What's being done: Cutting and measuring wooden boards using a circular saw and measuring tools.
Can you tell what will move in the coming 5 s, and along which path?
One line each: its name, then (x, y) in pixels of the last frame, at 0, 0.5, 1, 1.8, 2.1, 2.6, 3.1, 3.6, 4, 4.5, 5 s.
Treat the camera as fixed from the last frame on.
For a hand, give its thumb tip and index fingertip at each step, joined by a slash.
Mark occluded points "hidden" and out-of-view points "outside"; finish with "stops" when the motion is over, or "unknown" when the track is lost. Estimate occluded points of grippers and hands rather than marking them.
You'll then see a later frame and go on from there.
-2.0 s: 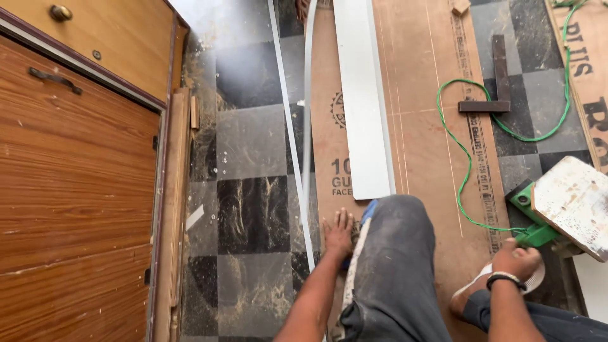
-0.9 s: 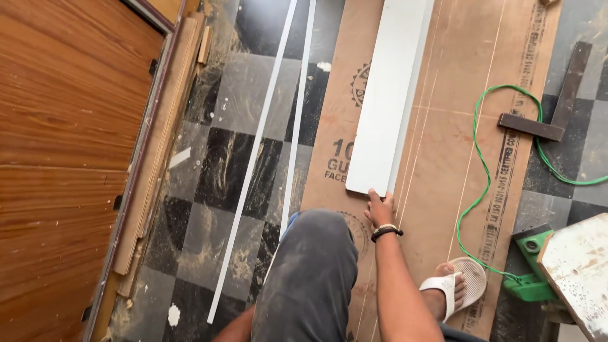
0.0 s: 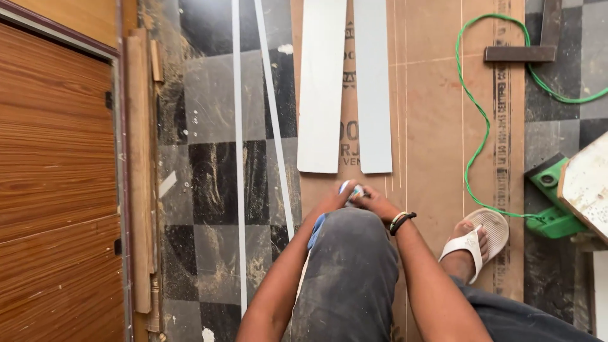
wide white laminated board: (321, 85) (321, 85) (321, 85) (321, 85) (321, 85) (321, 85) (321, 85) (321, 85) (331, 67) (345, 75) (359, 85)
small wooden block: outside outside outside outside outside outside outside (402, 142) (385, 162) stops
left hand: (353, 194)/(351, 185) (315, 246)/(314, 240) (323, 200)/(310, 188) (334, 92)/(304, 83) (332, 102)/(303, 90) (333, 113)/(306, 101) (333, 104)/(306, 92) (334, 98)/(307, 86) (352, 111)/(308, 91) (357, 159)/(316, 136) (372, 161)/(336, 141)
right hand: (353, 198)/(351, 193) (368, 205)/(367, 205) (399, 185)/(396, 186) (451, 116)/(450, 115) outside outside outside (406, 141)/(408, 137) (385, 164)/(394, 161) stops

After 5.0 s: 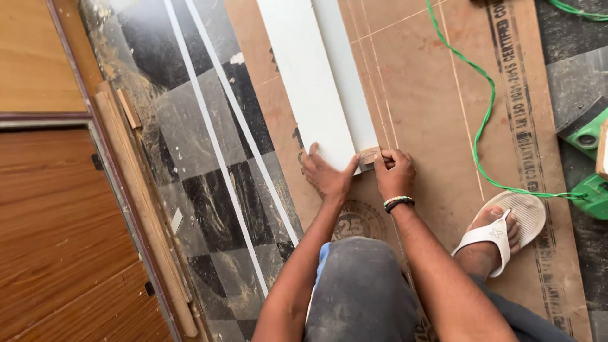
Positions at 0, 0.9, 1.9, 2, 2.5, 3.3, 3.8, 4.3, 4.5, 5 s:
wide white laminated board: (309, 84) (312, 91) (303, 63) (304, 54) (277, 54) outside stops
small wooden block: (370, 156) (370, 157) (368, 158) (370, 151) (363, 151) (429, 74) (489, 29) stops
green circular saw with wooden base: (590, 160) (590, 160) (590, 160) (590, 160) (590, 160) (590, 160) (590, 160) outside outside (519, 114)
left hand: (357, 158)/(311, 147) (323, 155)/(312, 160) (325, 156)/(297, 127) (323, 159)/(288, 107) (319, 165)/(294, 94) (321, 152)/(295, 89) (324, 151)/(293, 88) (338, 122)/(320, 118) (339, 123)/(323, 120) (340, 140)/(287, 91)
right hand: (378, 157)/(383, 157) (379, 157)/(383, 154) (380, 159)/(384, 160) (378, 158)/(385, 159) (378, 160)/(391, 165) (429, 115)/(440, 109) (550, 228)/(530, 223) outside outside (562, 159)/(567, 135)

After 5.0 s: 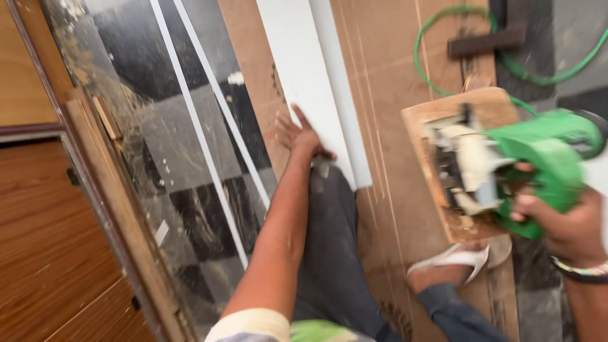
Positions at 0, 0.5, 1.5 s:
green circular saw with wooden base: (499, 163) (418, 201) (406, 197)
left hand: (335, 157)/(285, 110) (335, 156)/(287, 107) (322, 165)/(294, 100)
right hand: (524, 196)/(527, 178) (437, 237)/(414, 226) (417, 247)/(401, 242)

